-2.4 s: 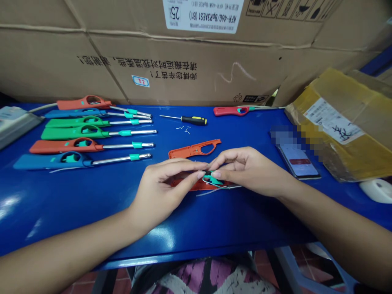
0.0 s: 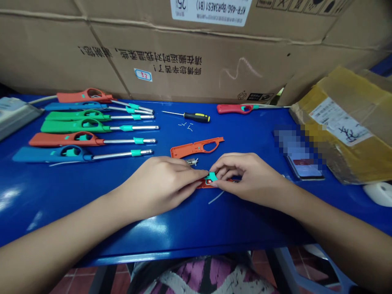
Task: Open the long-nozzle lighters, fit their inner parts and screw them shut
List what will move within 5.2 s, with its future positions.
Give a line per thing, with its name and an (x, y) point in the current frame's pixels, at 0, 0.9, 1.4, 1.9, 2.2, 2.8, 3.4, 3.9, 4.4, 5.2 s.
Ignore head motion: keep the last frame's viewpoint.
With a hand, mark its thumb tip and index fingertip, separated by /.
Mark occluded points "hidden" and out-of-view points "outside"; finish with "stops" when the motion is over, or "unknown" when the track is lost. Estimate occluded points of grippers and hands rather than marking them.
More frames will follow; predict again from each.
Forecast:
open orange lighter body with metal nozzle: (207, 183) (209, 182) (208, 181) (208, 182) (209, 179) (210, 178) stops
left hand: (199, 182)/(209, 176) (201, 187)/(210, 172) (204, 188)/(209, 178) (205, 188)/(208, 179) (204, 187)/(207, 177) (205, 187)/(213, 180) (200, 186)/(205, 177) (201, 182)/(206, 175) stops
right hand: (215, 182)/(213, 179) (219, 180)/(214, 178) (221, 180)/(215, 178) (218, 179)/(215, 179) (223, 175)/(221, 172) (226, 176)/(227, 182) (241, 173)/(241, 171) (243, 176)/(243, 180) (244, 175)/(246, 181) (241, 175)/(240, 178)

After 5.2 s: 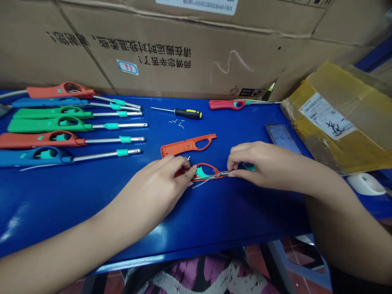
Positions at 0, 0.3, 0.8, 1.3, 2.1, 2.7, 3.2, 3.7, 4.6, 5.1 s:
left hand: (191, 180)/(197, 171) (192, 180)/(197, 172) (190, 181)/(197, 171) (191, 181)/(197, 172) (191, 181)/(197, 172) (191, 180)/(196, 172) (191, 179)/(197, 171) (198, 190)/(198, 175) (193, 181)/(194, 181) (196, 185)/(199, 184)
right hand: (234, 173)/(233, 175) (219, 175)/(225, 175) (228, 174)/(229, 176) (230, 172)/(232, 175) (226, 173)/(230, 176) (223, 172)/(225, 172) (218, 172)/(224, 173) (217, 176)/(215, 173) (213, 179)/(216, 179) (215, 177)/(212, 181)

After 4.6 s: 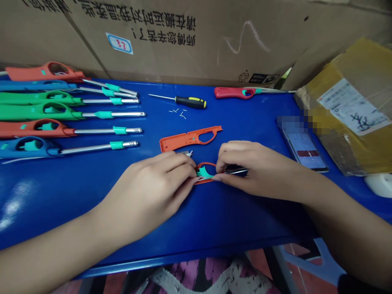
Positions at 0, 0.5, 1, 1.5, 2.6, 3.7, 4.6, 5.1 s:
teal lighter trigger: (204, 172) (204, 173) (204, 173) (204, 175) (208, 179) (206, 177) (208, 178) (210, 178)
left hand: (196, 181)/(196, 179) (199, 185)/(202, 183) (199, 184)/(200, 183) (201, 186)/(202, 185) (202, 187)/(207, 188) (201, 190)/(207, 187) (194, 193)/(207, 180) (196, 202)/(213, 187)
right hand: (218, 178)/(221, 178) (221, 175)/(216, 180) (218, 178)/(216, 181) (219, 177)/(215, 182) (224, 177)/(214, 184) (220, 177)/(216, 185) stops

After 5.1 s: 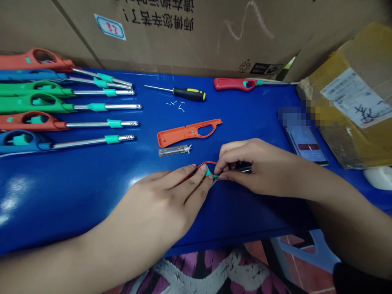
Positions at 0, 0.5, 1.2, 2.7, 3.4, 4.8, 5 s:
open orange lighter body with metal nozzle: (211, 171) (210, 173) (209, 174) (209, 176) (209, 177) (198, 174) (200, 174)
teal lighter trigger: (209, 172) (209, 173) (209, 173) (208, 176) (207, 177) (214, 171) (217, 168)
left hand: (195, 197)/(213, 181) (204, 192)/(205, 186) (203, 187)/(201, 186) (202, 185)/(205, 186) (200, 184)/(206, 188) (172, 156)/(173, 153) (174, 157)/(175, 152)
right hand: (225, 173)/(218, 179) (225, 173)/(216, 179) (224, 172)/(219, 181) (219, 181)/(220, 188) (220, 180)/(217, 188) (199, 175)/(204, 171) (209, 170)/(210, 168)

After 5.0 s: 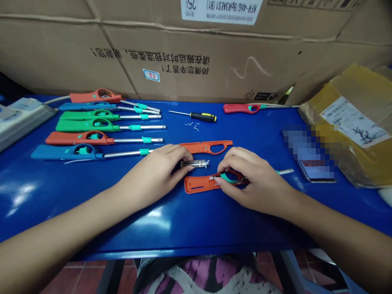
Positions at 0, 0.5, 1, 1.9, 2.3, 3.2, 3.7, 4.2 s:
clear gas tank with valve: (194, 164) (201, 184) stops
left hand: (192, 166)/(192, 163) (198, 189)/(204, 185) (197, 187)/(205, 185) (197, 185)/(206, 182) stops
right hand: (220, 178)/(221, 176) (224, 185)/(220, 187) stops

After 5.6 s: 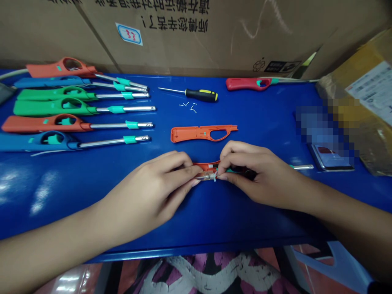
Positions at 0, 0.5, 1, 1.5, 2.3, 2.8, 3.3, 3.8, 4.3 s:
teal lighter trigger: (230, 171) (231, 171) (232, 171) (233, 170) (230, 170) (229, 170) (229, 171) (228, 168) (222, 168)
left hand: (196, 183)/(208, 178) (193, 179)/(208, 173) (194, 181)/(208, 176) (197, 179)/(212, 171) (196, 178)/(209, 171) (202, 181)/(204, 165) (195, 179)/(205, 165) (196, 174)/(206, 162) (193, 178)/(216, 172)
right hand: (223, 173)/(220, 180) (223, 174)/(219, 178) (222, 173)/(219, 179) (224, 173)/(220, 177) (225, 171)/(221, 179) (216, 176)/(209, 173) (216, 176)/(209, 175) (221, 170)/(212, 164) (232, 171)/(222, 155)

